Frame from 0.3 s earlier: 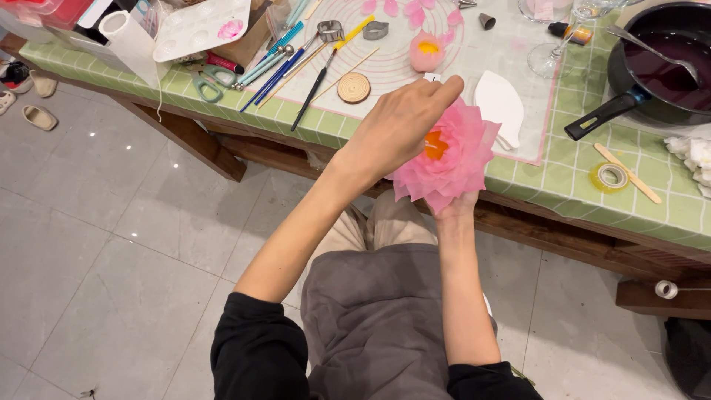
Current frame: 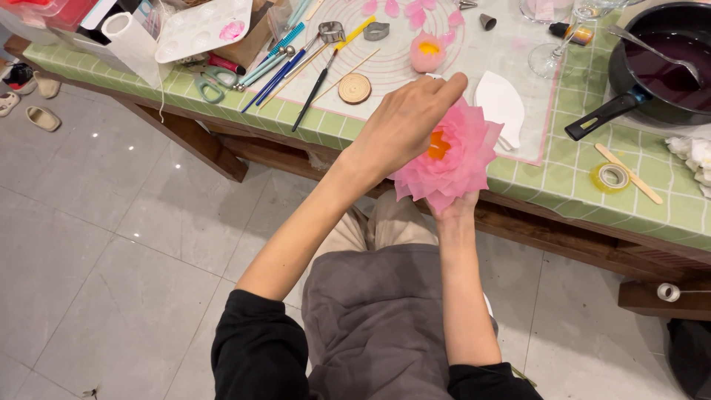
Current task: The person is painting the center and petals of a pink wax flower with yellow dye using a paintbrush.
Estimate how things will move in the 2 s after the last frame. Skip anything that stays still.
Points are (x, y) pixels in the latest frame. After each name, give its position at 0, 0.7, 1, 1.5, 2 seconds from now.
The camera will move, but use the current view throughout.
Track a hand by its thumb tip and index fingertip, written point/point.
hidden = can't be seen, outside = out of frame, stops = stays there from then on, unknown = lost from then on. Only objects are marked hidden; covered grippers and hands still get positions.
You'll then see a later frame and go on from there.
large pink wax flower: (447, 153) (429, 153) (417, 157) (420, 157) (432, 160)
small white stick-like applicator: hidden hidden hidden (320, 95) (424, 137)
left hand: (419, 116)/(450, 91) (410, 113)/(418, 98) (394, 112)/(393, 103) (325, 98)/(326, 87) (411, 139)/(419, 129)
right hand: (477, 143)/(451, 120) (462, 143)/(432, 123) (449, 143)/(423, 123) (449, 142)/(422, 127) (451, 144)/(428, 129)

